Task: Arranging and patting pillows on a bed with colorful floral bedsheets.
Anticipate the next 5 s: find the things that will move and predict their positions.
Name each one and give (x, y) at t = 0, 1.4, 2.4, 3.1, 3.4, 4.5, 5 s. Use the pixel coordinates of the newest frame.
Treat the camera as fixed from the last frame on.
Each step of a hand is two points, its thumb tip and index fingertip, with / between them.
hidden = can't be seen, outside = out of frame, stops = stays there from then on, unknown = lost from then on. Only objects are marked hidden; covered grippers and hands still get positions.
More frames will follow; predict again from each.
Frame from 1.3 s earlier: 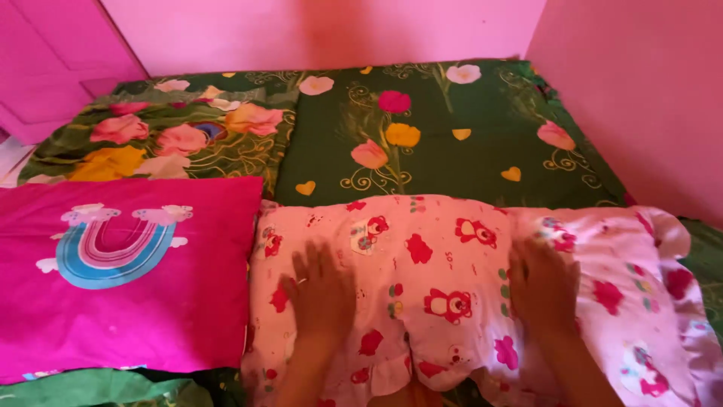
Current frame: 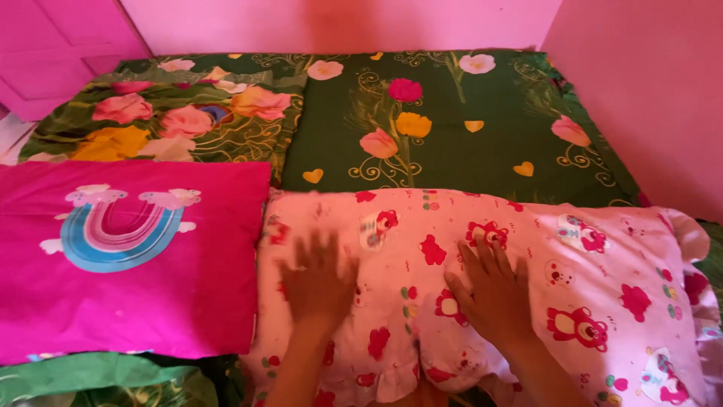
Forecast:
left hand: (354, 259)/(329, 226) (406, 285)/(394, 243) (391, 269)/(375, 232) (403, 277)/(395, 241) (369, 262)/(352, 225) (395, 266)/(372, 226) (439, 300)/(431, 255)
right hand: (451, 277)/(465, 242) (445, 282)/(457, 246) (444, 281)/(453, 244) (435, 285)/(444, 248) (475, 269)/(489, 233) (458, 272)/(479, 233) (468, 275)/(490, 237)

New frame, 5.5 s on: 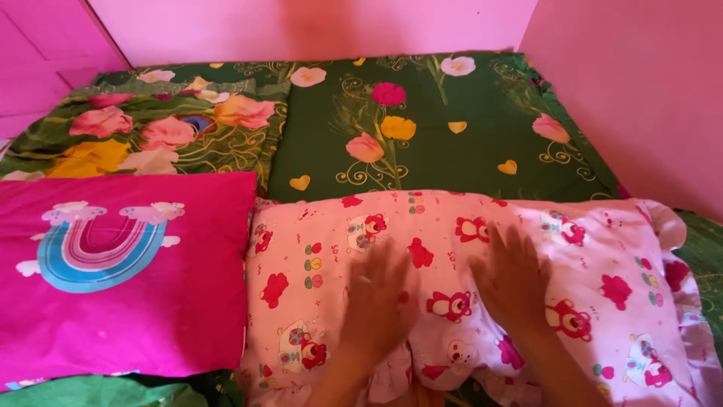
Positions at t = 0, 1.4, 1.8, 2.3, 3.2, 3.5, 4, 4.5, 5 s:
left hand: (412, 299)/(411, 257) (322, 259)/(297, 236) (364, 260)/(334, 222) (387, 276)/(366, 234) (382, 279)/(363, 243) (400, 274)/(375, 231) (495, 249)/(478, 212) (487, 259)/(469, 218) (413, 258)/(395, 224)
right hand: (472, 262)/(491, 227) (440, 271)/(449, 238) (438, 265)/(462, 225) (434, 272)/(454, 233) (436, 276)/(450, 239) (491, 259)/(506, 231) (515, 255)/(535, 232) (541, 257)/(565, 231) (461, 268)/(478, 236)

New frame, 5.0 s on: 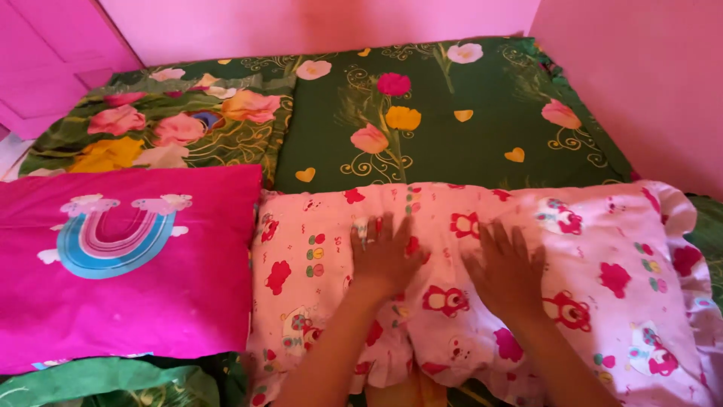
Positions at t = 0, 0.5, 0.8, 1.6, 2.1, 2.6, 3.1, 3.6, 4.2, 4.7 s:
magenta pillow with rainbow print: (63, 262) (63, 262) (63, 262) (63, 262) (63, 262) (63, 262) (63, 262) (58, 278) (53, 250) (402, 242)
left hand: (418, 247)/(399, 214) (357, 267)/(335, 236) (330, 245)/(293, 211) (393, 272)/(378, 235) (390, 267)/(376, 231) (344, 246)/(318, 215) (216, 208)/(169, 181) (127, 245)/(65, 241) (76, 167)/(80, 180) (406, 190)/(395, 174)
right hand: (467, 257)/(485, 224) (414, 291)/(411, 248) (421, 274)/(429, 229) (419, 286)/(424, 247) (483, 254)/(500, 223) (441, 270)/(453, 227) (268, 256)/(270, 205) (180, 310)/(186, 249) (180, 202)/(175, 197) unknown

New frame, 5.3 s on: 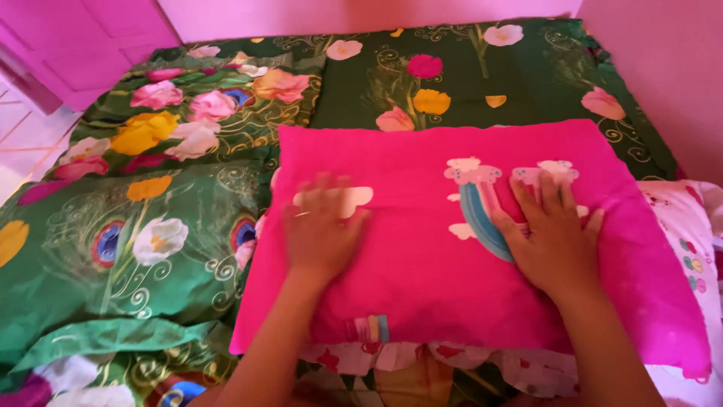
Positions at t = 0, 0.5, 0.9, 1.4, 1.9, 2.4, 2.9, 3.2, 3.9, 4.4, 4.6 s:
left hand: (372, 215)/(351, 176) (412, 237)/(394, 194) (433, 240)/(411, 193) (442, 252)/(422, 202) (408, 229)/(383, 189) (386, 219)/(354, 183) (372, 215)/(340, 183) (452, 253)/(435, 205) (418, 233)/(393, 196) (441, 242)/(413, 195) (347, 203)/(308, 176)
right hand: (488, 219)/(505, 180) (486, 223)/(496, 184) (483, 226)/(494, 185) (484, 225)/(496, 185) (483, 226)/(495, 187) (484, 223)/(496, 188) (484, 223)/(497, 188) (484, 228)/(498, 190) (493, 249)/(508, 205) (523, 240)/(531, 200) (567, 241)/(582, 199)

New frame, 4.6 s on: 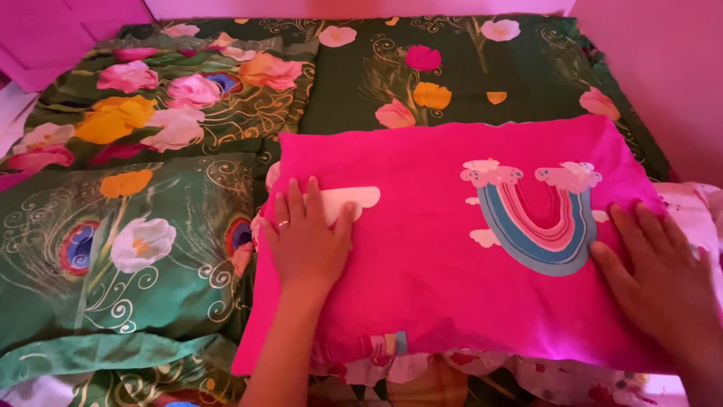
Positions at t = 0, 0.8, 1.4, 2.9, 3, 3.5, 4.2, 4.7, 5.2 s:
magenta pillow with rainbow print: (465, 234) (465, 234) (465, 234) (81, 240) (101, 242) (85, 244) stops
left hand: (355, 209)/(312, 178) (440, 255)/(410, 207) (444, 264)/(414, 209) (57, 202)/(26, 191) (96, 219)/(53, 202) (245, 216)/(218, 182) (429, 277)/(419, 236) (418, 253)/(406, 219) (430, 263)/(422, 223)
right hand: (584, 256)/(600, 212) (559, 276)/(580, 242) (462, 268)/(471, 214) (190, 253)/(185, 239) (199, 272)/(195, 235) (238, 308)/(250, 252) (472, 279)/(467, 240) (477, 270)/(482, 232) (492, 256)/(508, 222)

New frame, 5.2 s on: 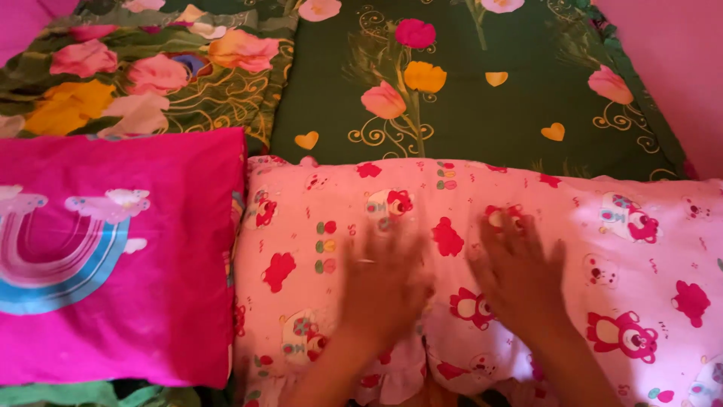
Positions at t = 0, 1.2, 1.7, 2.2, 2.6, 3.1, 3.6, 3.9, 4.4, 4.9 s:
left hand: (415, 270)/(405, 226) (354, 237)/(329, 204) (387, 251)/(362, 218) (348, 236)/(324, 211) (344, 237)/(323, 206) (324, 228)/(296, 202) (413, 263)/(397, 224) (330, 231)/(302, 204) (359, 240)/(336, 204) (391, 255)/(378, 218)
right hand: (484, 257)/(501, 219) (480, 261)/(492, 222) (495, 251)/(512, 218) (519, 245)/(537, 216) (517, 251)/(529, 228) (478, 263)/(483, 225) (455, 272)/(457, 229) (536, 244)/(552, 218) (520, 245)/(537, 213) (471, 263)/(482, 224)

